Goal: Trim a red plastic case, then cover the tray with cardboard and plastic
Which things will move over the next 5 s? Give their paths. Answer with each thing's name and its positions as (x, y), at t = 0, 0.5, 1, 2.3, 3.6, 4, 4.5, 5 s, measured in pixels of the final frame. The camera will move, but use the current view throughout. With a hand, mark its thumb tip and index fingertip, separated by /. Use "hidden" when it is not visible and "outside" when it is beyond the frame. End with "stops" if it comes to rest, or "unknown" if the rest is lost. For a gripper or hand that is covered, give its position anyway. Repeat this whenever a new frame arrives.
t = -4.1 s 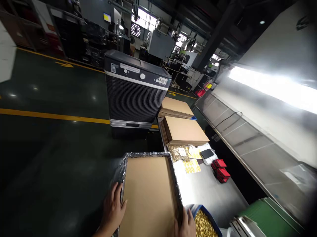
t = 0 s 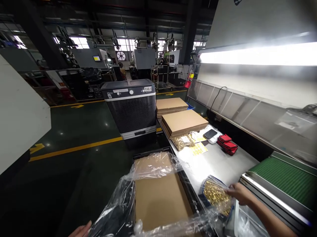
clear plastic liner bag: (154, 194) (149, 188) (154, 191) (166, 189) (156, 181) (158, 180) (161, 180) (161, 187)
right hand: (225, 191)/(231, 191) (222, 165)/(224, 167) (147, 173)/(153, 177) unknown

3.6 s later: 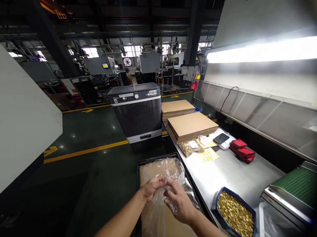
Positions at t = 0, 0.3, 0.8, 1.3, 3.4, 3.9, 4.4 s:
clear plastic liner bag: (162, 194) (165, 193) (168, 191) (168, 199) stops
left hand: (167, 181)/(170, 185) (171, 191)/(166, 185) (163, 169)/(160, 172) (158, 168)/(156, 171) (167, 191)/(169, 194) (169, 181)/(170, 189) (170, 186)/(168, 187)
right hand: (167, 201)/(164, 198) (170, 203)/(165, 199) (177, 212)/(172, 206) unknown

